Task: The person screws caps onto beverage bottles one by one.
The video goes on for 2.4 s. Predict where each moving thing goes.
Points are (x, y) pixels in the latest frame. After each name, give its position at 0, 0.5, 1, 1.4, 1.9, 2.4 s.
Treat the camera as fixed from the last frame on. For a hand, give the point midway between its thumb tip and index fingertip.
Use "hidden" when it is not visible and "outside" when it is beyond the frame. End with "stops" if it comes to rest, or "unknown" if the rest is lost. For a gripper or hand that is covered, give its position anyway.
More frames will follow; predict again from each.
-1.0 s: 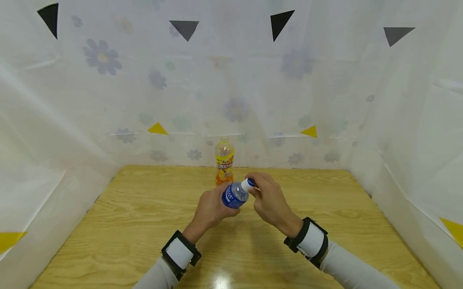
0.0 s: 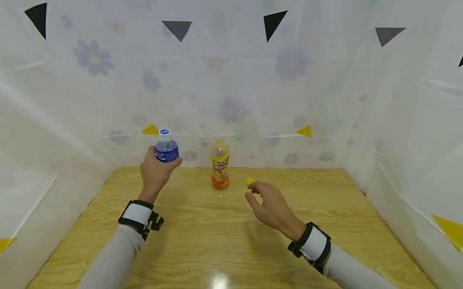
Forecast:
clear water bottle with blue label: (167, 157) (136, 168) (135, 171) (135, 172) (135, 172) (140, 173)
white and blue bottle cap: (165, 133) (128, 147) (128, 150) (128, 150) (128, 150) hidden
left hand: (173, 153) (138, 163) (138, 166) (137, 166) (134, 163) (131, 122)
right hand: (248, 192) (249, 197) (249, 201) (251, 204) (251, 208) (250, 208)

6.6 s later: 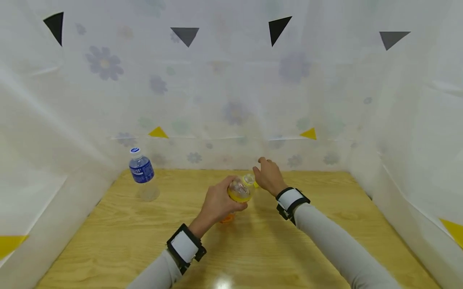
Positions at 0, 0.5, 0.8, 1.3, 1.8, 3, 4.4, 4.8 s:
yellow bottle cap: (256, 185) (256, 185) (256, 181) (256, 174) (256, 167) (263, 199) (253, 170) (252, 173)
right hand: (258, 164) (258, 179) (254, 181) (258, 180) (255, 167) (261, 199) (251, 172) (250, 175)

